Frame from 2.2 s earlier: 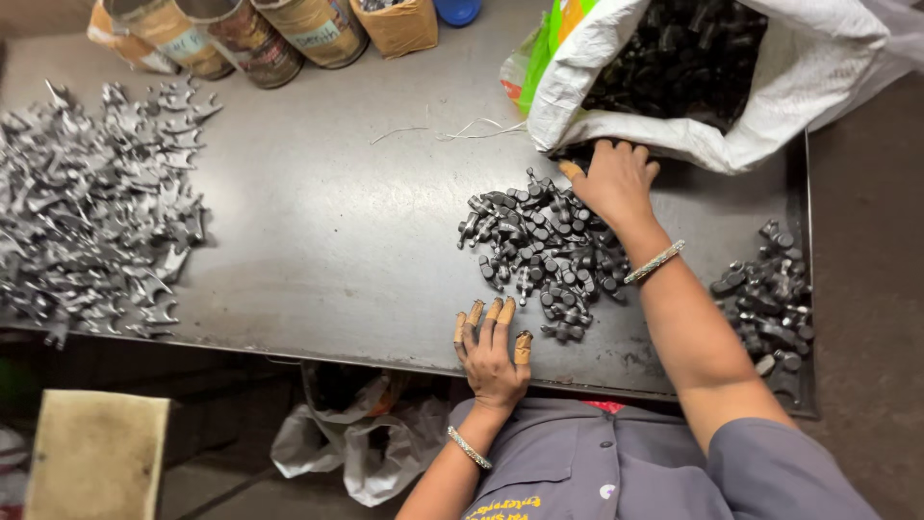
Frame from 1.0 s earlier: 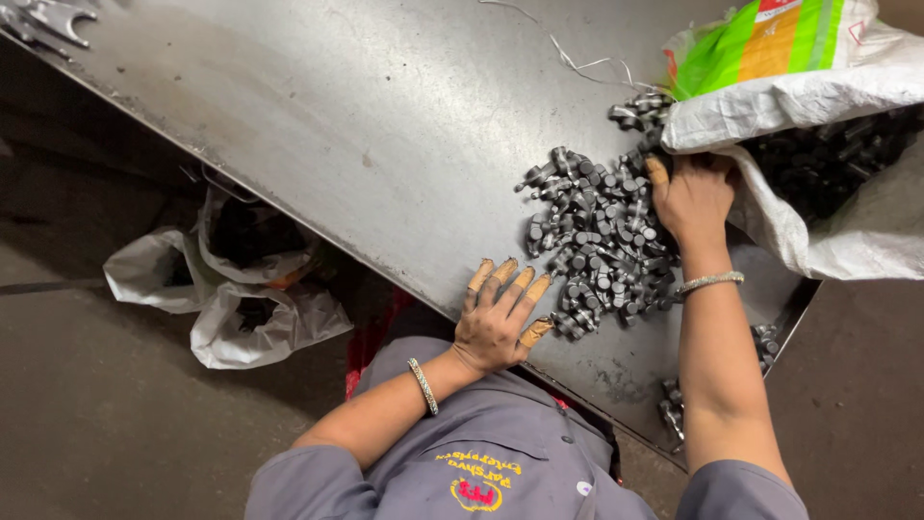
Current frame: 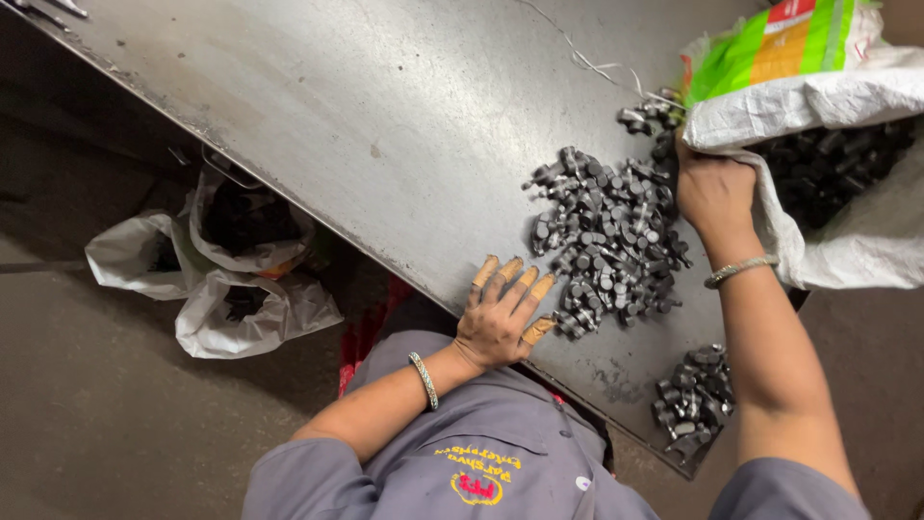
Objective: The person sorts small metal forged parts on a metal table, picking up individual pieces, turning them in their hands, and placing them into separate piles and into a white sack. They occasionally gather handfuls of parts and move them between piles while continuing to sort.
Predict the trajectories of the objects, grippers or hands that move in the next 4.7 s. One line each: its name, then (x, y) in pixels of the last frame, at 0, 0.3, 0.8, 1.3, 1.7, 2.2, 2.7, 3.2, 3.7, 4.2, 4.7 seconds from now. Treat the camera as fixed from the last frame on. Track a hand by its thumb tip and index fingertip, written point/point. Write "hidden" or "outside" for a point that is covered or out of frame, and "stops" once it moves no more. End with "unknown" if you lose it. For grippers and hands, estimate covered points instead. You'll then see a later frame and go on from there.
white woven sack with green print: (808, 137) (823, 135) (821, 147) (839, 151) (825, 316) stops
small cluster of forged parts: (651, 116) (651, 116) (651, 116) (651, 116) (662, 124) (639, 176) hidden hidden hidden hidden hidden
forged metal rocker arm: hidden hidden hidden hidden hidden hidden hidden (664, 322) (634, 392) (644, 398) (643, 385)
left hand: (548, 320)/(547, 278) (551, 319)/(548, 278) (553, 319)/(551, 279) (559, 321)/(556, 283) (563, 322)/(558, 283) (561, 328)/(557, 289) (556, 334)/(558, 303) (572, 386)/(597, 330) (578, 365)/(613, 320) (596, 353)/(622, 307) (622, 364)/(618, 347)
right hand: (686, 157)/(678, 128) (693, 170)/(687, 155) (707, 185)/(706, 161) (690, 197)/(700, 156) (647, 99)/(686, 58) (615, 172)/(633, 158) (679, 222)/(690, 201) (662, 339)/(668, 314) (619, 398)/(644, 379) (629, 402)/(650, 389) (661, 386)/(645, 365)

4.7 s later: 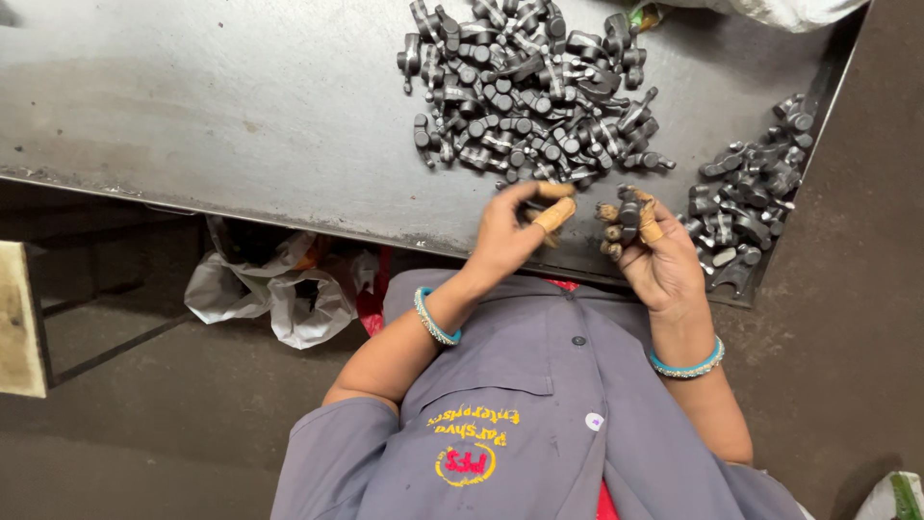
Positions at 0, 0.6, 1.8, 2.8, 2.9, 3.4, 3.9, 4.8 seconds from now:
forged metal rocker arm: hidden hidden (657, 160) (654, 153) (640, 168) (633, 196) hidden hidden
forged metal rocker arm: hidden hidden hidden hidden hidden hidden (613, 149) (630, 215)
left hand: (571, 207)/(573, 188) (541, 191)/(566, 210) (538, 213)/(566, 232) (541, 203)/(575, 222) (539, 205)/(572, 222) (542, 200)/(574, 221) (547, 203)/(579, 224) (553, 208)/(581, 203)
right hand: (649, 210)/(628, 193) (618, 140)/(620, 123) (608, 225)/(621, 203) (632, 180)/(639, 154) (629, 181)/(637, 166) (621, 209)/(644, 180) (599, 172)/(618, 127) (645, 220)/(636, 196)

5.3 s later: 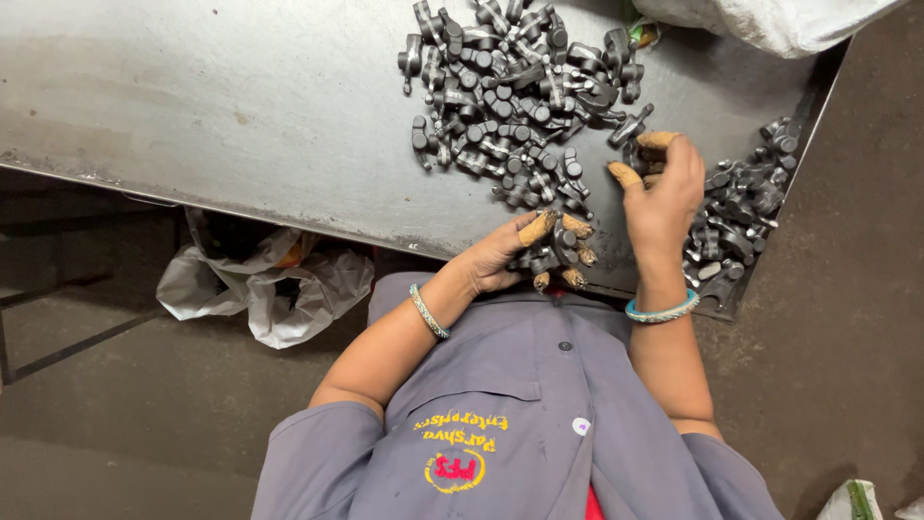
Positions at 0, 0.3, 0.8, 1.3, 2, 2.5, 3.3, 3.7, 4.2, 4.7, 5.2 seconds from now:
handful of forged rocker arms: (547, 250) (550, 251) (548, 249) (547, 246) (568, 232) outside hidden hidden hidden hidden hidden
forged metal rocker arm: (635, 157) (639, 195) hidden hidden hidden hidden hidden hidden hidden hidden hidden
forged metal rocker arm: (630, 126) (630, 126) (635, 125) (634, 164) (649, 185) hidden hidden hidden hidden hidden hidden
forged metal rocker arm: hidden hidden hidden hidden hidden hidden (633, 216) (618, 222) (599, 208) (621, 221) hidden
left hand: (547, 220)/(573, 221) (552, 226)/(575, 216) (540, 219)/(582, 219) (544, 221)/(582, 220) (571, 189)/(615, 192) outside (613, 139)/(712, 59) (593, 186)/(598, 152) (552, 235)/(538, 219) (550, 235)/(544, 211) (544, 212)/(552, 216)
right hand: (611, 167)/(649, 146) (662, 186)/(653, 177) (608, 144)/(659, 117) (644, 172)/(652, 145) (672, 186)/(666, 160) (701, 71)/(711, 35) (636, 238)/(640, 212) (624, 238)/(640, 218) (587, 210)/(609, 192) (652, 221)/(646, 214) (593, 241)/(611, 211)

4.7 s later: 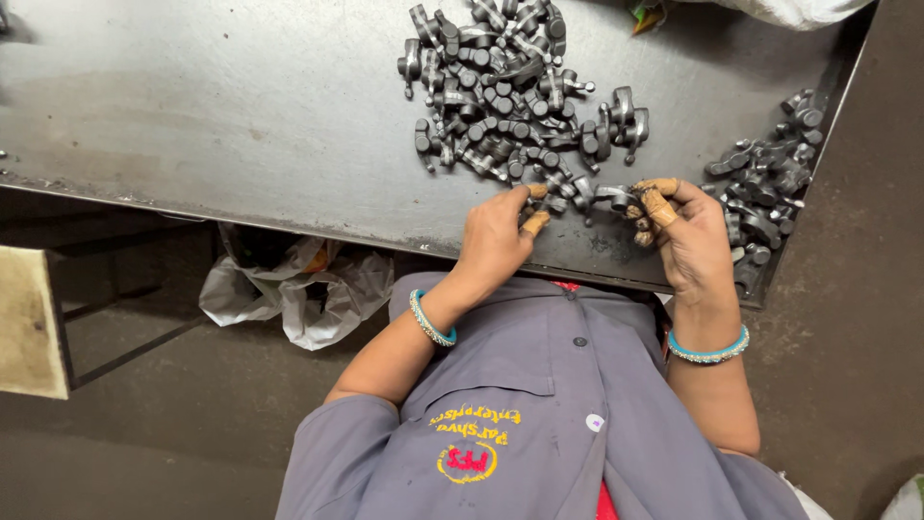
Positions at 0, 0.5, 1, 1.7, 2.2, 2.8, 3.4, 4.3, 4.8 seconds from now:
handful of forged rocker arms: hidden (526, 223) (528, 226) (530, 232) (519, 245) (531, 227) (529, 224) outside hidden
forged metal rocker arm: hidden hidden hidden (584, 195) (626, 201) hidden hidden hidden hidden
forged metal rocker arm: hidden hidden hidden hidden (574, 209) (594, 215) (596, 208) hidden hidden
forged metal rocker arm: hidden hidden hidden hidden hidden hidden hidden (612, 141) (626, 200)
left hand: (546, 215)/(539, 192) (537, 192)/(548, 197) (564, 231)/(547, 180) (525, 182)/(560, 204) (537, 219)/(552, 211) (520, 175)/(563, 190) (526, 195)/(549, 190) outside (552, 194)/(544, 142)
right hand: (649, 196)/(643, 189) (587, 219)/(604, 187) (608, 221)/(626, 201) (603, 203)/(580, 174) (628, 215)/(639, 188) (592, 215)/(599, 188) (613, 218)/(613, 195) (595, 186)/(617, 123) (619, 216)/(646, 198)

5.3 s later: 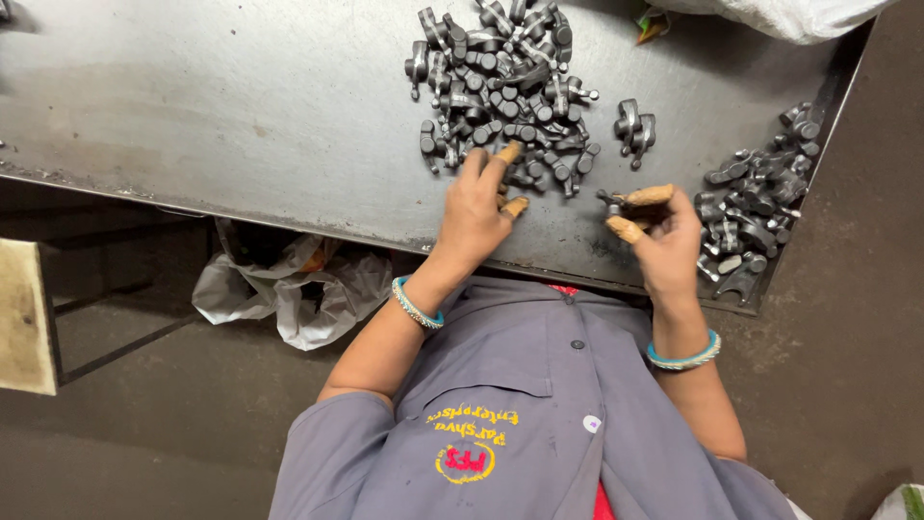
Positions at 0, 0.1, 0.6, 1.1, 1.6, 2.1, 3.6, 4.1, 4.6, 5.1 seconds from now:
forged metal rocker arm: (618, 205) (624, 211) (636, 216) hidden hidden hidden hidden hidden hidden hidden
handful of forged rocker arms: hidden hidden hidden hidden hidden (536, 228) (550, 218) (502, 206) (534, 221) (506, 215)
forged metal rocker arm: hidden hidden hidden hidden hidden hidden (625, 214) (581, 223) (602, 215) hidden
left hand: (524, 203)/(517, 148) (538, 207)/(535, 156) (567, 207)/(574, 186) (547, 204)/(545, 193) (569, 227)/(562, 180) (544, 205)/(557, 199) (555, 211)/(562, 194) (499, 154)/(529, 177) (538, 187)/(552, 186) (497, 165)/(523, 182)
right hand: (609, 218)/(633, 197) (631, 217)/(645, 195) (649, 213)/(643, 195) (606, 205)/(603, 171) (640, 260)/(642, 244) (615, 240)/(630, 219) (639, 215)/(637, 192) (576, 238)/(578, 207) (616, 226)/(620, 200) (547, 199)/(589, 155)

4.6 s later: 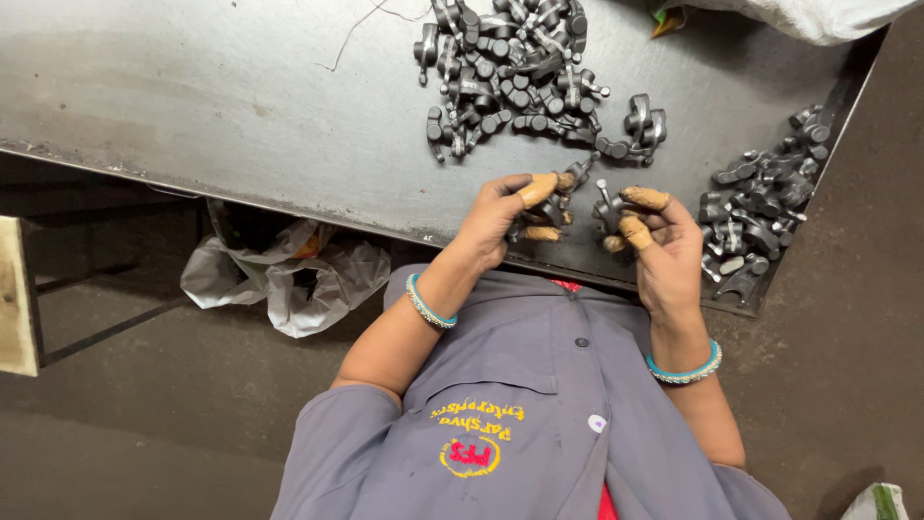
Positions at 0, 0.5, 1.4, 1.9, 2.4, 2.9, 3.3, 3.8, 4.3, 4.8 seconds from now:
handful of forged rocker arms: (539, 214) (510, 206) (594, 194) outside hidden hidden hidden hidden hidden hidden
forged metal rocker arm: hidden hidden hidden (606, 144) (635, 188) (611, 215) hidden hidden hidden hidden
forged metal rocker arm: (655, 130) (655, 130) (655, 130) (655, 130) (655, 130) (655, 130) (650, 137) (636, 191) (683, 214) (674, 223)
forged metal rocker arm: hidden hidden hidden hidden hidden hidden hidden (479, 152) (546, 188) (587, 199)
left hand: (545, 179)/(558, 178) (504, 154)/(528, 173) (614, 157)/(624, 158) outside (607, 195)/(605, 170) (590, 177)/(595, 179) (514, 158)/(467, 95) (494, 181)/(460, 121) (558, 210)/(533, 173) (599, 208)/(581, 176)
right hand: (622, 222)/(628, 196) (554, 191)/(600, 148) (648, 190)/(670, 167) (604, 161)/(608, 138) (659, 199)/(667, 171) (624, 209)/(631, 188) (641, 156)/(656, 100) (622, 205)/(649, 185) (698, 231)/(680, 195) (686, 239)/(686, 206)

